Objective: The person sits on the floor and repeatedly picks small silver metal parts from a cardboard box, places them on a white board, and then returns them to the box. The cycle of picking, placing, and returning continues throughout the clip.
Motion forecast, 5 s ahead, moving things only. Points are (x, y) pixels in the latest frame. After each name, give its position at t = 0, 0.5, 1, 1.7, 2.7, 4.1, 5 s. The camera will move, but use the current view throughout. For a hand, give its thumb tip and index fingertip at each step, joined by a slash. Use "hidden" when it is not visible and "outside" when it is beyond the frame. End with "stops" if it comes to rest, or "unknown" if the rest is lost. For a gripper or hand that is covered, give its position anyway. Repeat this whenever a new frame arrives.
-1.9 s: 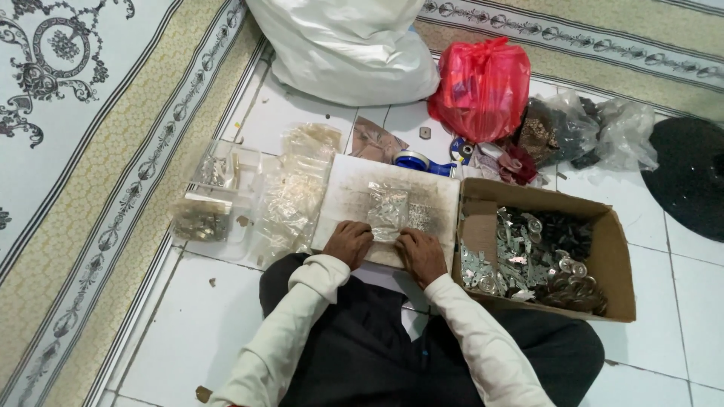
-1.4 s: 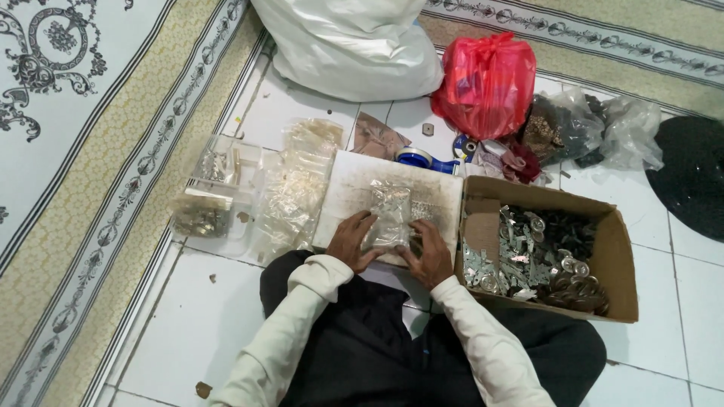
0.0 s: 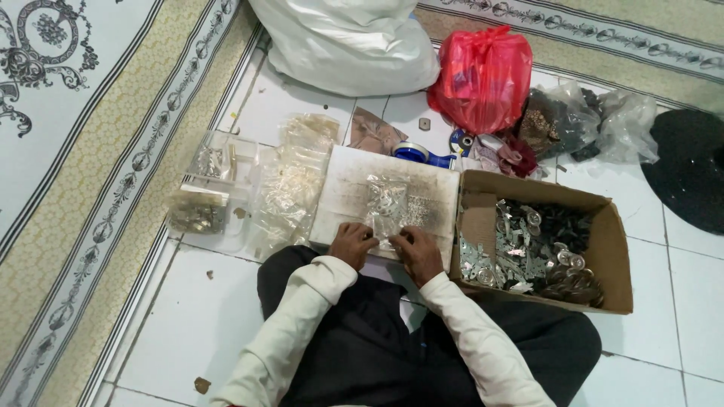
left hand: (376, 241)/(377, 243) (370, 251)/(372, 243) (375, 245)/(372, 242) (377, 236)/(375, 233) (378, 219)/(378, 213) (391, 221)/(394, 213) (405, 235)/(405, 211)
right hand: (397, 245)/(391, 241) (390, 256)/(395, 235) (394, 244)/(398, 240) (399, 240)/(397, 233) (408, 225)/(408, 218) (408, 212)/(413, 206) (455, 157)/(450, 156)

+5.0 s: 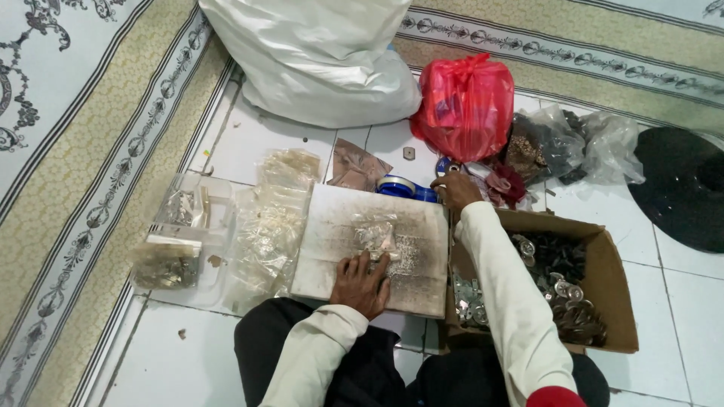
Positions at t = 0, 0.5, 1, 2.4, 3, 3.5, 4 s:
left hand: (390, 278)/(389, 254) (389, 278)/(389, 253) (390, 278)/(391, 254) (390, 276)/(391, 252) (386, 278)/(379, 268) (390, 276)/(381, 271) (389, 277)/(389, 255)
right hand: (437, 188)/(432, 186) (432, 192)/(434, 195) (444, 195)/(457, 200) (410, 212)/(397, 175) (383, 232)/(350, 207) (386, 232)/(358, 203) (393, 235)/(385, 186)

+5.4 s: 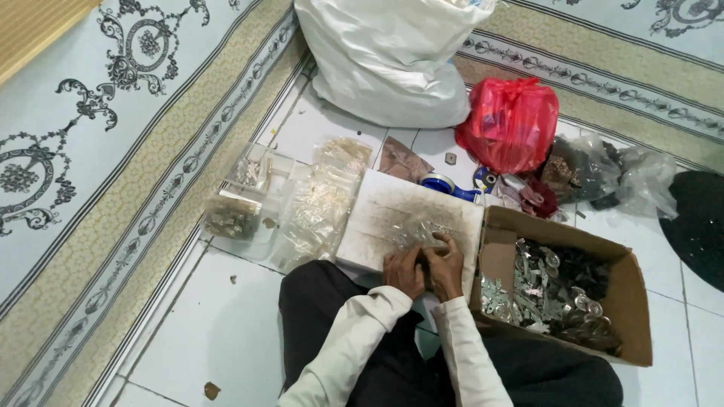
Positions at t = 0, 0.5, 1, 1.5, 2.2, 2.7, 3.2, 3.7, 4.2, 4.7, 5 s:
small clear plastic packet of metal parts: (420, 234) (421, 259) (361, 262) (291, 204) (253, 182) (246, 178) stops
left hand: (420, 268)/(422, 246) (389, 247)/(379, 236) (345, 254)/(344, 252) (275, 204)/(272, 201) (267, 186)/(269, 180) (377, 278)/(377, 250) (410, 270)/(415, 259) (515, 285)/(519, 284) (514, 287)/(513, 290) (520, 285)/(524, 280) (519, 288)/(529, 279)
right hand: (423, 248)/(433, 234) (428, 258)/(438, 247) (362, 261)/(375, 261) (287, 198)/(292, 198) (301, 214)/(302, 212) (409, 299)/(409, 297) (470, 281)/(469, 271) (544, 292)/(546, 292) (534, 291)/(544, 294) (543, 293)/(547, 299) (543, 291)/(543, 293)

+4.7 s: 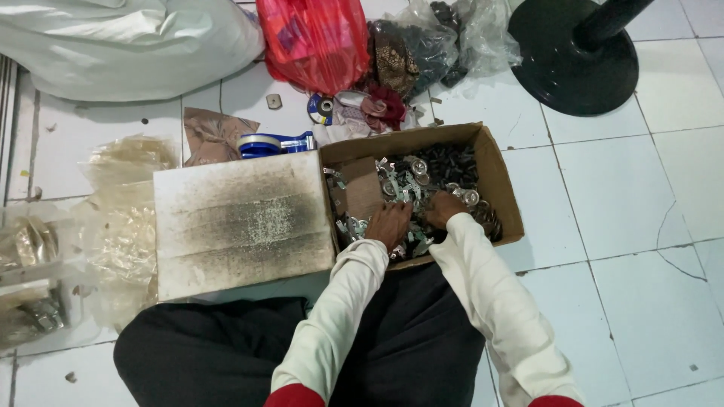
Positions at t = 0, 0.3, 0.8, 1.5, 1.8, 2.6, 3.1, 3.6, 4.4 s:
flat curved silver metal piece: hidden hidden (403, 203) (364, 230) (281, 236) (161, 211) (180, 208) (177, 202) (177, 202)
flat curved silver metal piece: hidden hidden (423, 202) (381, 213) (333, 217) (196, 202) (191, 204) (188, 198) (188, 198)
left hand: (401, 219)/(405, 210) (402, 222)/(409, 208) (412, 205)/(409, 200) (371, 232)/(366, 225) (295, 233)/(288, 221) (176, 215)/(174, 204) (200, 215)/(197, 205) (247, 204)/(245, 194) (414, 221)/(414, 220)
right hand: (429, 212)/(437, 215) (430, 210)/(433, 210) (424, 205)/(427, 202) (381, 221)/(383, 215) (328, 221)/(335, 215) (212, 210)/(217, 192) (201, 218)/(202, 196) (290, 206)/(281, 195) (438, 220)/(433, 208)

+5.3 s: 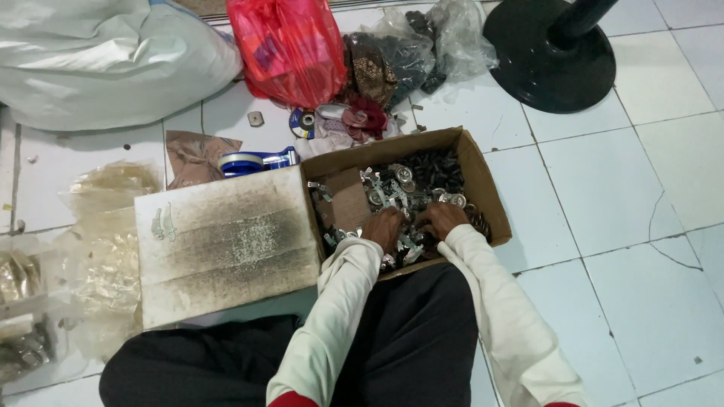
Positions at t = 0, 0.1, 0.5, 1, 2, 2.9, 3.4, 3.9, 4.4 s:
flat curved silver metal piece: hidden hidden (405, 204) (393, 207) (197, 220) (194, 222) (187, 221) (181, 220) (181, 220)
flat curved silver metal piece: hidden hidden (422, 198) (410, 201) (217, 213) (207, 219) (199, 218) (192, 217) (192, 217)
left hand: (397, 226)/(399, 222) (399, 224)/(405, 220) (405, 220)/(409, 216) (398, 212)/(393, 208) (193, 225)/(194, 223) (181, 235)/(199, 225) (218, 229)/(221, 210) (398, 224)/(399, 225) (399, 230)/(397, 232)
right hand: (428, 228)/(420, 222) (425, 223)/(423, 219) (414, 204)/(421, 211) (404, 208)/(412, 210) (217, 225)/(220, 217) (208, 229)/(202, 214) (252, 214)/(243, 201) (432, 220)/(422, 213) (429, 231)/(424, 223)

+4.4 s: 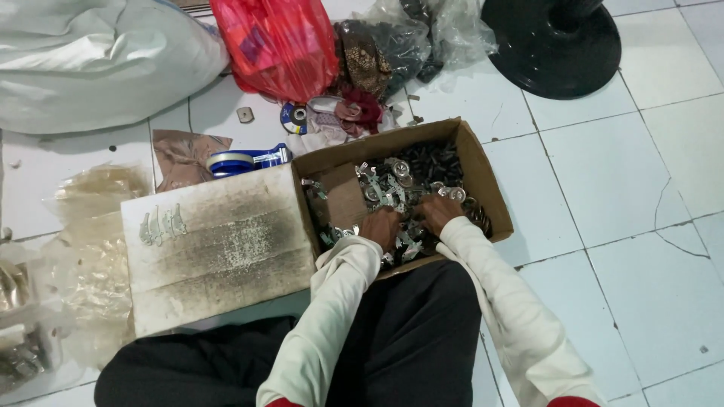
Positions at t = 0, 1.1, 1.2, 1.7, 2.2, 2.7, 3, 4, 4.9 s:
flat curved silver metal piece: hidden (387, 214) (380, 210) (281, 209) (210, 214) (213, 217) (210, 215) (215, 214) (191, 218)
flat curved silver metal piece: hidden hidden hidden (346, 194) (243, 209) (228, 215) (231, 213) (226, 213) (203, 217)
left hand: (394, 224)/(393, 226) (384, 222)/(384, 212) (383, 220)/(379, 205) (272, 218)/(269, 208) (199, 222)/(197, 214) (204, 231)/(198, 221) (196, 230)/(199, 226) (211, 232)/(201, 225) (382, 216)/(378, 213)
right hand: (426, 223)/(420, 216) (423, 224)/(418, 213) (422, 221)/(416, 215) (338, 201)/(342, 184) (232, 217)/(231, 205) (221, 231)/(206, 209) (228, 228)/(212, 207) (219, 233)/(211, 206) (407, 213)/(400, 201)

